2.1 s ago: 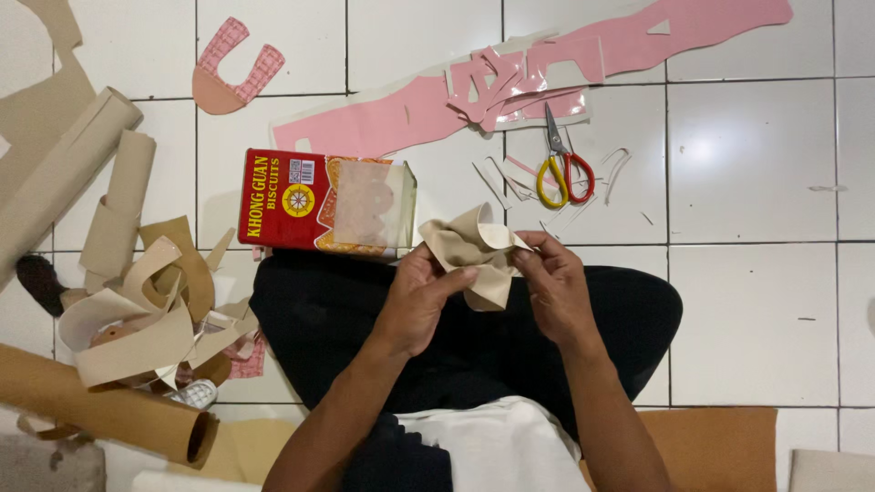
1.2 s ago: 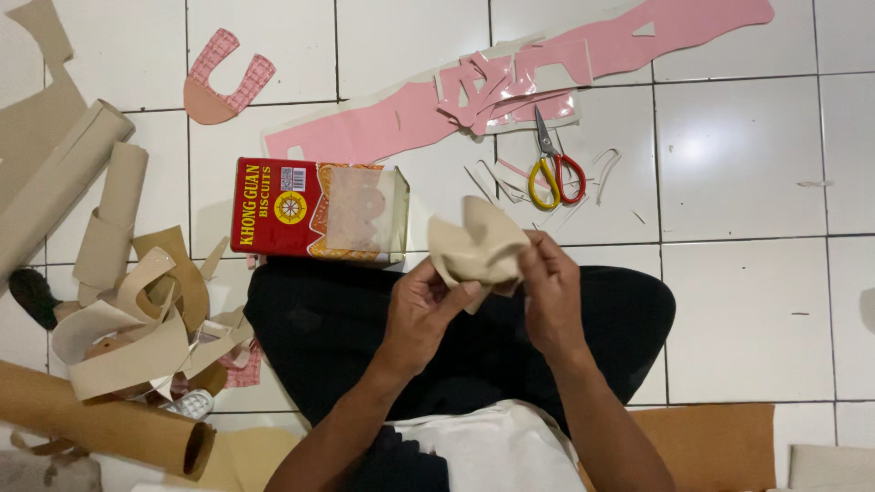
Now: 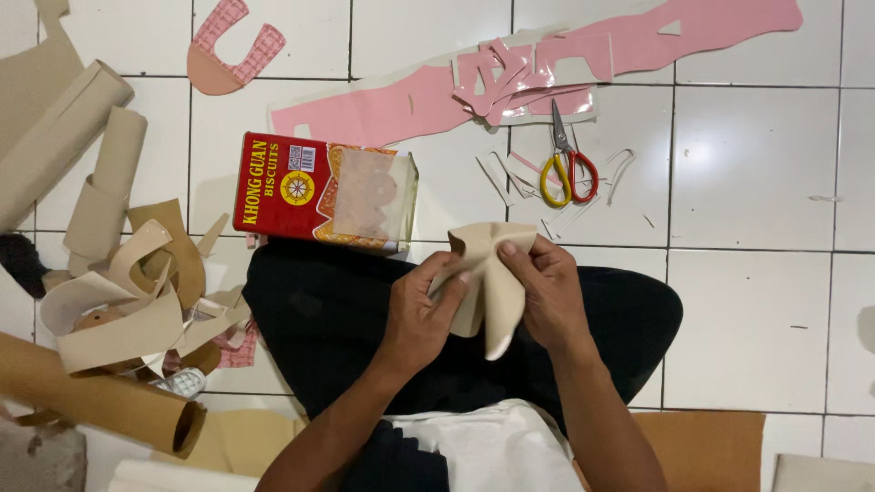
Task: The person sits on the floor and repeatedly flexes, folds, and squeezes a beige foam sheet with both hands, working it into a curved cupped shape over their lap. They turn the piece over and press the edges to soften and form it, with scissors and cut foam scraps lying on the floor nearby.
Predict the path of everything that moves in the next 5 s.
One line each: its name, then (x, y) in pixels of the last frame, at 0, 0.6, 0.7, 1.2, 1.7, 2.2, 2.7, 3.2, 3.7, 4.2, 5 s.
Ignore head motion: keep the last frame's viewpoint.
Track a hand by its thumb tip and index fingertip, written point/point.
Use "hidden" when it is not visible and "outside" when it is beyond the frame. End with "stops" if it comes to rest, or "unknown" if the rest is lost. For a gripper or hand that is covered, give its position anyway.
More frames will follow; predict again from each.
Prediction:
beige curved foam piece: (488, 277) (478, 277) (478, 276) (491, 282) (472, 269) (474, 250) (467, 266) (474, 301) (465, 282) (456, 266) (444, 246)
left hand: (469, 275)/(467, 259) (451, 270)/(459, 246) (453, 271)/(463, 250) (440, 310)/(431, 258) (450, 271)/(451, 253) (445, 277)/(459, 276) (464, 277)/(457, 270) (456, 273)/(469, 268) (443, 262)/(451, 246) (438, 273)/(446, 252) (438, 262)/(438, 241)
right hand: (507, 245)/(493, 238) (508, 272)/(497, 268) (508, 268)/(496, 263) (514, 260)/(502, 253) (525, 268)/(515, 248) (505, 274)/(498, 261) (530, 273)/(543, 246) (494, 278)/(480, 283) (484, 349)/(490, 282) (479, 305)/(473, 279) (455, 307)/(479, 266)

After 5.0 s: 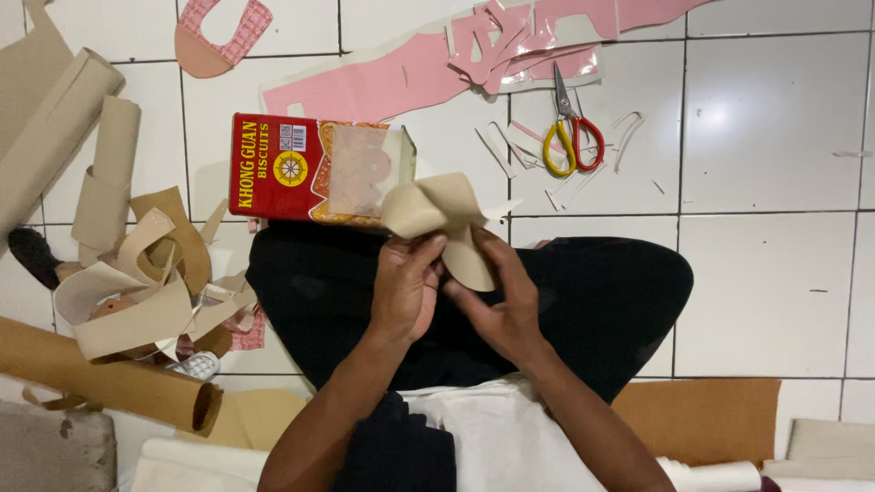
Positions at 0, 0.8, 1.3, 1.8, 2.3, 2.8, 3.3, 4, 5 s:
beige curved foam piece: (444, 221) (487, 250) (480, 289) (494, 299) (475, 261) (478, 232) (527, 231) (477, 255) (463, 219)
red Khong Guan biscuit tin: (321, 171) (321, 171) (321, 171) (321, 171) (321, 171) (321, 170) (299, 140) (276, 126) (276, 126)
left hand: (439, 238)/(438, 217) (459, 256)/(451, 242) (442, 280)/(477, 259) (442, 299)/(473, 278) (455, 260)/(466, 248) (410, 235)/(394, 203) (366, 187)/(382, 138) (461, 252)/(465, 232) (453, 206)/(460, 194)
right hand: (457, 283)/(481, 240) (484, 266)/(488, 245) (508, 281)/(497, 259) (509, 291)/(515, 251) (504, 274)/(504, 252) (527, 251)/(524, 230) (576, 236)/(574, 219) (486, 274)/(491, 237) (476, 215)/(462, 192)

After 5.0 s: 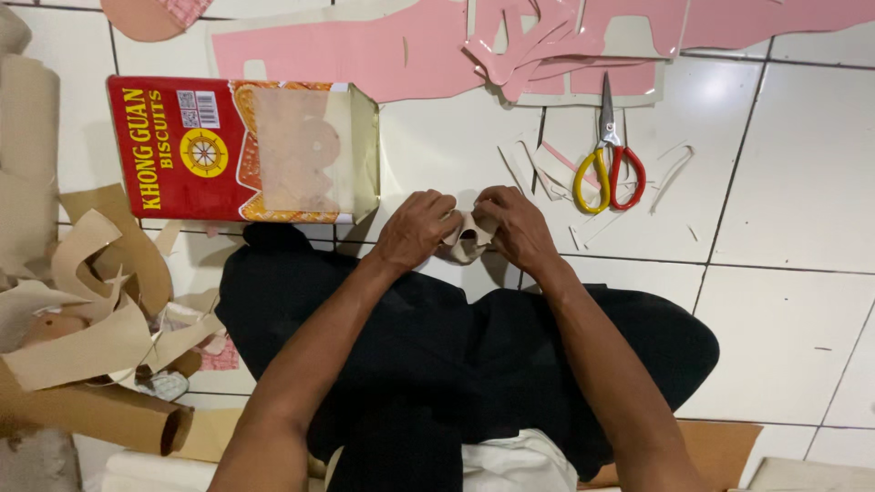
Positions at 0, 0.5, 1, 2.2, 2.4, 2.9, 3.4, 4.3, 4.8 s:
beige curved foam piece: (468, 236) (474, 223) (487, 289) (465, 227) (488, 244) (495, 304) (494, 232) (484, 276) (481, 265)
left hand: (458, 223)/(468, 211) (456, 227)/(446, 201) (465, 274)/(483, 261) (452, 218)/(462, 202) (456, 244)/(474, 235) (472, 306)/(479, 286) (473, 253)/(452, 228) (471, 300)/(482, 277) (453, 272)/(444, 255)
right hand: (482, 228)/(470, 203) (493, 224)/(498, 211) (508, 294)/(504, 233) (477, 233)/(475, 195) (509, 226)/(502, 241) (510, 343)/(513, 270) (510, 238)/(533, 213) (499, 292)/(489, 268) (497, 294)/(518, 266)

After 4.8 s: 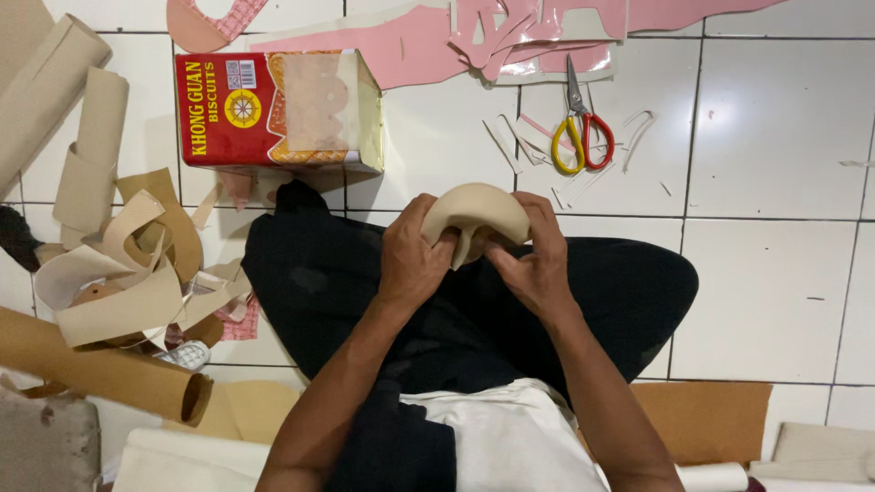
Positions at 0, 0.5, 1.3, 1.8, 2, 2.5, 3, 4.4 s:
beige curved foam piece: (474, 219) (501, 205) (497, 219) (505, 233) (470, 245) (507, 270) (536, 262) (458, 271)
left hand: (450, 230)/(442, 215) (489, 233)/(473, 224) (470, 218)/(460, 206) (476, 237)/(457, 209) (481, 248)/(455, 199) (469, 224)/(472, 223) (426, 194)/(451, 195) (464, 216)/(460, 200)
right hand: (491, 243)/(505, 211) (496, 195)/(515, 183) (502, 233)/(504, 214) (521, 232)/(540, 192) (495, 267)/(490, 236) (546, 241)/(554, 231) (601, 225)/(612, 219) (492, 295)/(495, 279)

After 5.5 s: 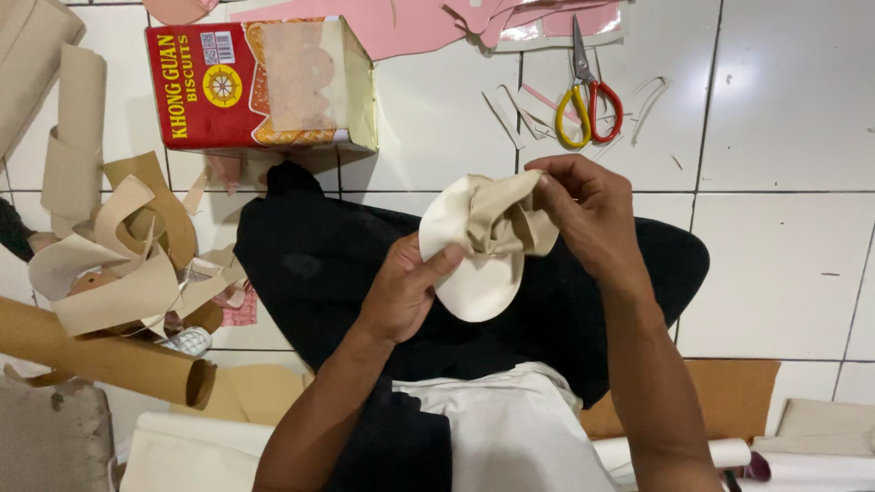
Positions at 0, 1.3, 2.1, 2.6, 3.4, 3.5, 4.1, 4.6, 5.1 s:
beige curved foam piece: (485, 239) (490, 250) (502, 234) (495, 235) (483, 194) (481, 186) (471, 178) (477, 191) (478, 191)
left hand: (463, 249)/(482, 233) (469, 251)/(467, 230) (443, 214)/(464, 210) (456, 221)/(467, 224) (452, 201)/(429, 183) (442, 191)/(423, 183) (460, 210)/(470, 197) (437, 201)/(453, 181) (420, 208)/(451, 220)
right hand: (536, 176)/(527, 167) (528, 216)/(514, 204) (533, 215)/(530, 213) (508, 247)/(520, 208) (509, 185)/(505, 186) (507, 178)/(502, 183) (541, 193)/(492, 191) (511, 218)/(495, 183) (528, 217)/(504, 220)

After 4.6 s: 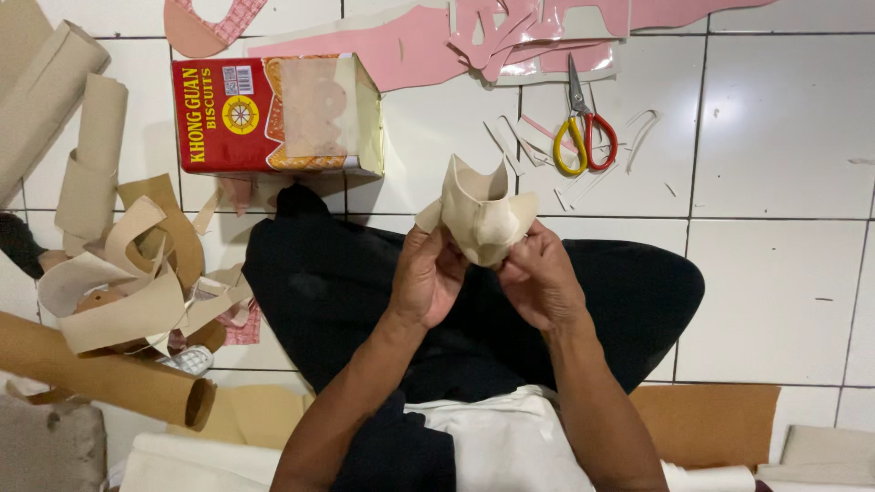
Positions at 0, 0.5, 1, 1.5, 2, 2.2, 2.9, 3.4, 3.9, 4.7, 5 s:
beige curved foam piece: (479, 215) (480, 215) (477, 210) (469, 177) (467, 184) (462, 189) stops
left hand: (440, 224)/(456, 205) (424, 230)/(454, 242) (452, 208)/(458, 199) (455, 170)/(444, 153) (463, 172)/(449, 178) (438, 145)/(435, 157) (463, 168)/(438, 162) (460, 175)/(441, 167) stops
right hand: (512, 241)/(497, 207) (528, 240)/(504, 243) (483, 215)/(487, 200) (475, 164)/(484, 164) (466, 172)/(482, 180) (466, 178)/(474, 182) (459, 173)/(480, 185) (464, 177)/(483, 184) stops

